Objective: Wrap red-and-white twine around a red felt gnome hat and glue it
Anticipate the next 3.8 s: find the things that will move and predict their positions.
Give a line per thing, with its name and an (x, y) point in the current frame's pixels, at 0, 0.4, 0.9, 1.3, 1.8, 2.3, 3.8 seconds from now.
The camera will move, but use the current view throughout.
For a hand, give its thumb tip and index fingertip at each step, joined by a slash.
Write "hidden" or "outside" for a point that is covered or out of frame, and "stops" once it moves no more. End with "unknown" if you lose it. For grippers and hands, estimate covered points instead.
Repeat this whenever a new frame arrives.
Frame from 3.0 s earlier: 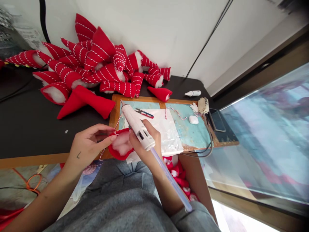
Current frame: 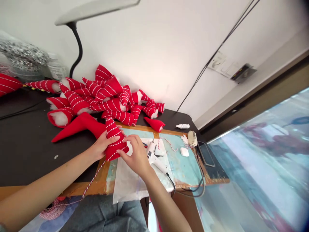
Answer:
red felt gnome hat wrapped in twine: (115, 140) (116, 141) (114, 144) (114, 146) (116, 145) (115, 147) (126, 73)
left hand: (121, 135)/(120, 128) (112, 124)/(119, 123) (115, 129)/(120, 130) (116, 129)/(122, 132) (112, 126)/(120, 126) (111, 128)/(118, 123) (118, 53)/(122, 59)
right hand: (117, 149)/(122, 141) (118, 150)/(124, 136) (120, 143)/(120, 141) (119, 145)/(115, 144) (111, 153)/(117, 141) (112, 154)/(115, 145) (146, 151)/(144, 146)

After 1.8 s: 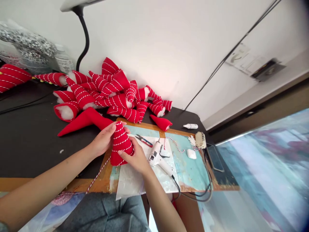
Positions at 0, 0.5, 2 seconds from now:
red felt gnome hat wrapped in twine: (121, 144) (120, 147) (134, 67)
left hand: (117, 124)/(125, 125) (116, 126)/(124, 120) (127, 42)/(130, 50)
right hand: (116, 153)/(122, 140) (116, 153)/(119, 144) (153, 154)/(151, 148)

